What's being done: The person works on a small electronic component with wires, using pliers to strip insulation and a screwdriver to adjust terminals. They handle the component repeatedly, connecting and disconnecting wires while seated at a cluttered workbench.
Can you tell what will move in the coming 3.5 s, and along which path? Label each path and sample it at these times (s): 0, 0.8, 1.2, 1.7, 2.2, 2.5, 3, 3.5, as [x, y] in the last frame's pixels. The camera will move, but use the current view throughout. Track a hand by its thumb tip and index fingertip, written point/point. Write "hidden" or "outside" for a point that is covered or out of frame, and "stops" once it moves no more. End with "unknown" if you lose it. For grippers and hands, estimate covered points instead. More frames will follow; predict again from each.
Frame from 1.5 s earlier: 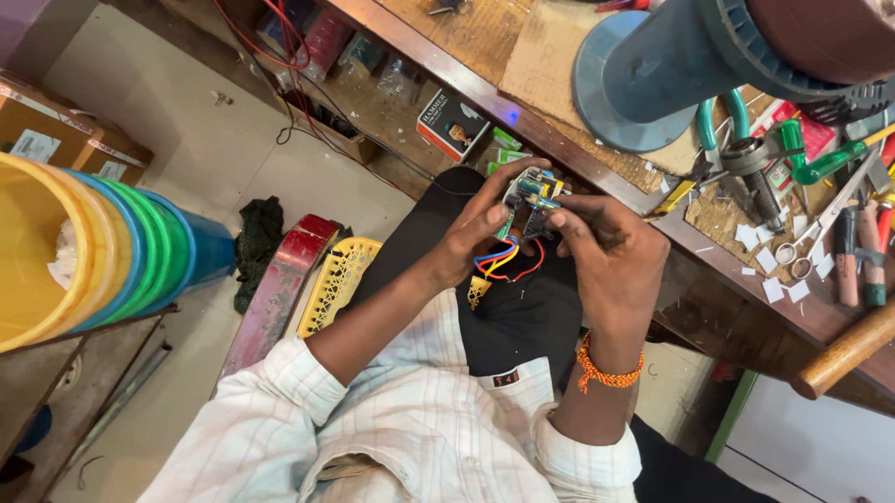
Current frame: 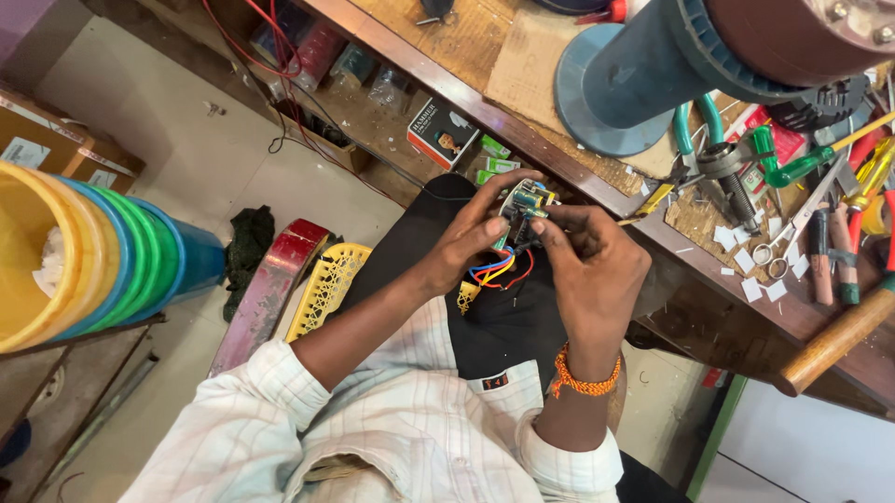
small circuit board with colored wires: [523, 210] [520, 212] [513, 207] [505, 201] [504, 201] [503, 197] [480, 197] [494, 165]
left hand: [499, 225]/[533, 175] [496, 238]/[526, 168] [488, 238]/[515, 162] [481, 234]/[489, 140] [480, 234]/[482, 136] [481, 232]/[483, 133] [461, 220]/[455, 132] [486, 187]/[461, 88]
right hand: [541, 220]/[552, 210] [531, 227]/[547, 211] [518, 222]/[534, 205] [508, 222]/[522, 197] [509, 219]/[522, 197] [501, 214]/[517, 196] [489, 214]/[503, 193] [503, 186]/[519, 164]

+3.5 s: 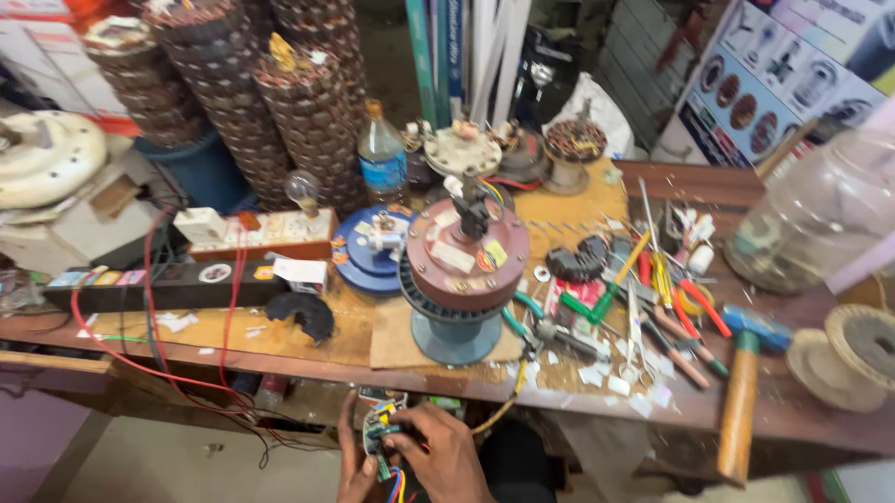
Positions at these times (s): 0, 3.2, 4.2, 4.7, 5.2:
small circuit board with colored wires: [382, 428] hidden [306, 460] outside outside
left hand: [373, 452]/[350, 381] [308, 460]/[301, 403] outside/[247, 469] outside outside/[318, 454]
right hand: [391, 441]/[398, 418] [303, 479]/[303, 444] [305, 421]/[303, 416] [273, 483]/[269, 456] outside/[338, 497]

